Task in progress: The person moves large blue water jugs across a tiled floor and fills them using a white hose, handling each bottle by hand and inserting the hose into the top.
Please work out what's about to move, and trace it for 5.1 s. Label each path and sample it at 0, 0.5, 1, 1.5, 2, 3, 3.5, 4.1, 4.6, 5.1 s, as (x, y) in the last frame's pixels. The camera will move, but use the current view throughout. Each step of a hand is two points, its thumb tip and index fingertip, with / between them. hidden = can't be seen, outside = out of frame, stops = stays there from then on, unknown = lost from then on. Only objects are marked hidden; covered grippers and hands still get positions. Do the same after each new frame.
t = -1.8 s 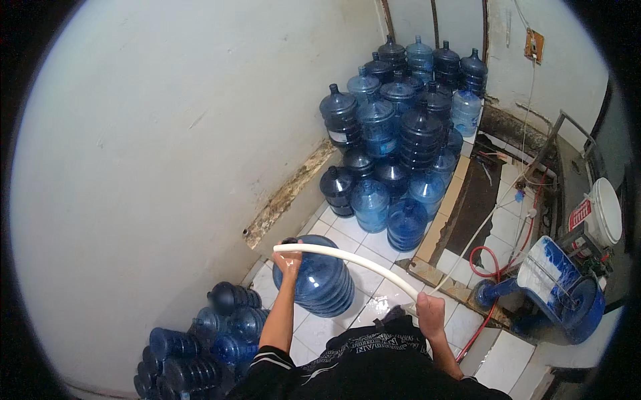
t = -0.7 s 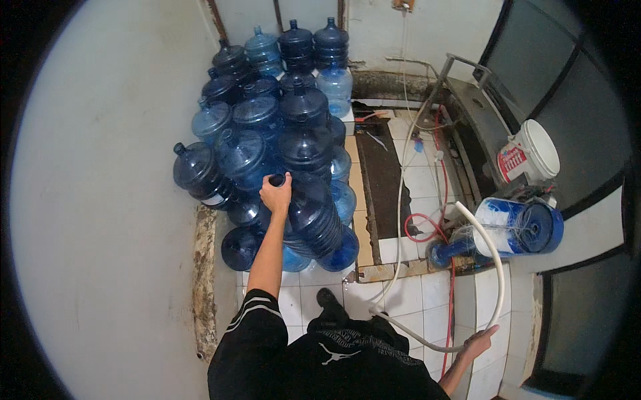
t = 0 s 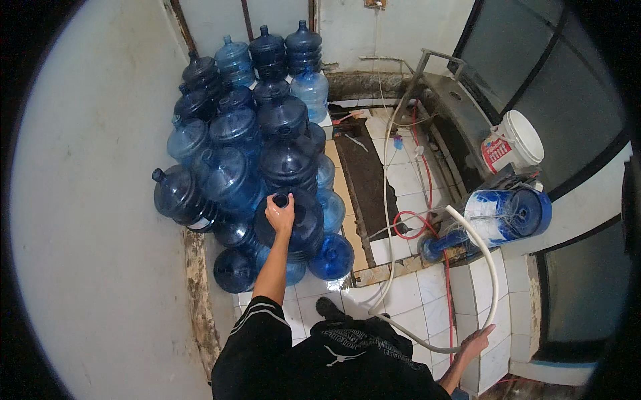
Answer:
white hose: (490, 260) (478, 249) (402, 224) (341, 354) outside outside outside outside outside outside
dark blue water jug with white label: hidden hidden hidden outside outside (449, 399) outside outside outside outside
left hand: (290, 196)/(276, 197) (293, 212)/(270, 206) (296, 327)/(283, 331) (394, 399)/outside (446, 395)/(450, 395) outside outside outside outside outside
right hand: (494, 325)/(477, 338) (489, 311)/(473, 323) (455, 261)/(454, 280) (400, 314)/(414, 316) outside outside outside (478, 397)/(478, 385) (483, 383)/(485, 369) (490, 361)/(490, 350)

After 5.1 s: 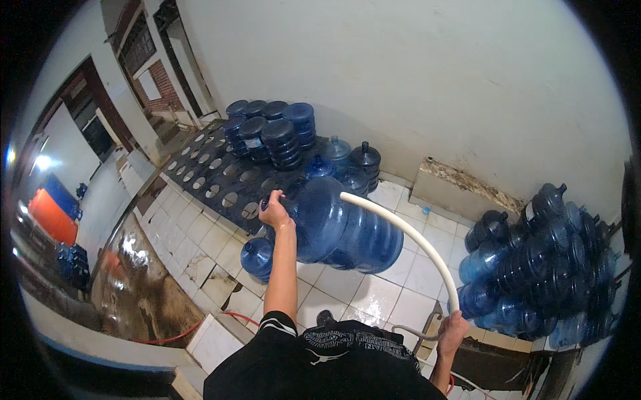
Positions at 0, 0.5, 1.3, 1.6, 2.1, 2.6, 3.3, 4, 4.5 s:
white hose: (423, 243) (435, 238) (452, 257) (436, 237) (435, 237) (502, 270) (504, 379) (492, 375) (505, 361)
dark blue water jug with white label: (339, 226) (332, 201) (338, 193) (357, 204) (389, 228) (457, 210) (532, 198) (531, 218) (530, 223)
left hand: (278, 193)/(276, 194) (252, 181)/(253, 181) (272, 153)/(272, 152) (339, 154)/(335, 148) (422, 197)/(414, 187) (478, 178)/(465, 169) (553, 173)/(546, 166) (552, 205)/(548, 199) (551, 215)/(548, 208)
right hand: (459, 310)/(447, 327) (459, 312)/(446, 327) (449, 326)/(432, 341) (437, 316)/(417, 331) (433, 297)/(419, 309) (485, 320)/(469, 329) (467, 383)/(446, 374) (453, 342)/(454, 352) (478, 336)/(459, 323)

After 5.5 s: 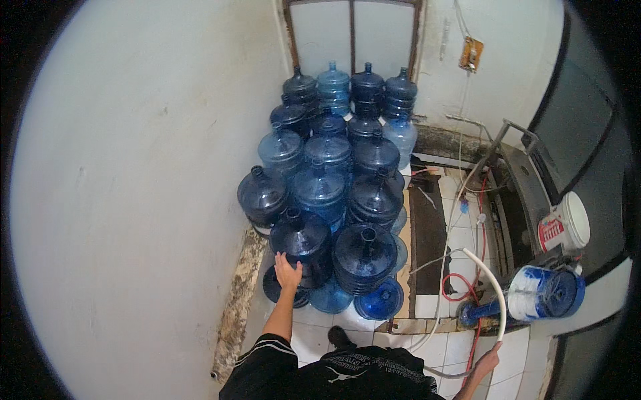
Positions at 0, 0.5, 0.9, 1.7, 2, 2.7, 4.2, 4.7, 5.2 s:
white hose: (499, 292) (446, 256) (380, 312) outside outside outside outside outside outside
left hand: (298, 263)/(283, 253) outside outside outside outside outside outside unknown
right hand: (500, 342)/(486, 358) (476, 306)/(483, 296) (438, 317)/(439, 309) outside outside outside outside outside outside

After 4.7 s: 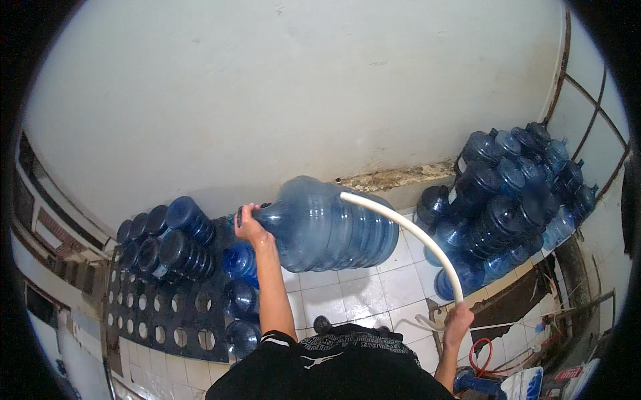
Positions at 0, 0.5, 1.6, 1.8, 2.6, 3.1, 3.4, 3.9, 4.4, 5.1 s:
white hose: (423, 236) (436, 204) (419, 245) (404, 253) (469, 245) (491, 330) (501, 356) (506, 349) (510, 344) (516, 278)
light blue ribbed water jug: (329, 226) (326, 214) (326, 229) (332, 241) (411, 203) (437, 151) (443, 142) (453, 149) (453, 153) (450, 159)
left hand: (250, 206)/(247, 206) (237, 199)/(236, 198) (319, 188)/(312, 184) (354, 206)/(348, 200) (415, 159)/(406, 157) (449, 116)/(439, 113) (456, 115)/(448, 112) (465, 126)/(458, 123) (468, 135)/(460, 127) (389, 213)/(377, 203)
right hand: (464, 300)/(452, 318) (464, 265)/(454, 284) (447, 314)/(432, 331) (432, 323)/(420, 340) (473, 299)/(461, 314) (463, 357)/(443, 360) (452, 366)/(456, 372) (455, 355)/(459, 362) (453, 348)/(458, 356) (492, 317)/(501, 315)

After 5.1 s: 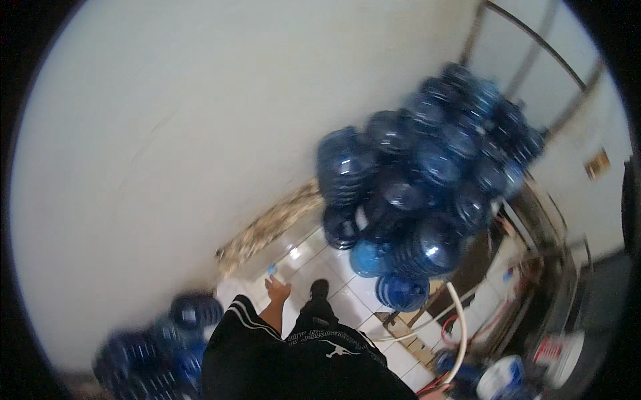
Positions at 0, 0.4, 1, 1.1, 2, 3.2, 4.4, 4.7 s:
white hose: (464, 330) (386, 310) (222, 327) (204, 323) (212, 332) (290, 355) (301, 353) (334, 357)
dark blue ribbed water jug: (196, 312) (196, 312) (196, 312) (196, 312) (199, 317) (218, 341) (209, 324) (196, 320)
left hand: (289, 285)/(270, 277) (283, 394)/(273, 399) (243, 385)/(239, 389) (225, 371)/(220, 373) (196, 320)/(188, 320) (180, 333)/(178, 335) (137, 339)/(138, 339) (123, 343)/(124, 342)
right hand: (439, 385)/(448, 382) (417, 347)/(413, 361) (270, 347)/(287, 357) (247, 344)/(264, 355) (222, 353)/(235, 363) outside outside outside

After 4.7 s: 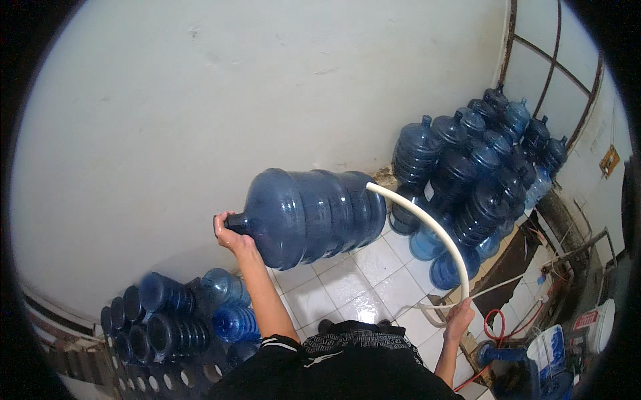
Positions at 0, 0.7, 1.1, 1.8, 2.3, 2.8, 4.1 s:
white hose: (441, 232) (441, 236) (437, 273) (454, 280) (490, 278) (536, 317) (466, 249)
dark blue ribbed water jug: (309, 217) (319, 216) (338, 219) (390, 265) (397, 257) (385, 235) (381, 225)
left hand: (221, 215)/(222, 216) (233, 195)/(235, 197) (310, 179)/(305, 177) (407, 242)/(401, 232) (405, 234)/(389, 230) (394, 224)/(382, 220) (351, 285)/(348, 287)
right hand: (469, 298)/(457, 313) (463, 296)/(452, 311) (460, 347)/(444, 360) (469, 336)/(460, 350) (498, 331)/(484, 345) (506, 371)/(512, 379) (492, 284)/(491, 296)

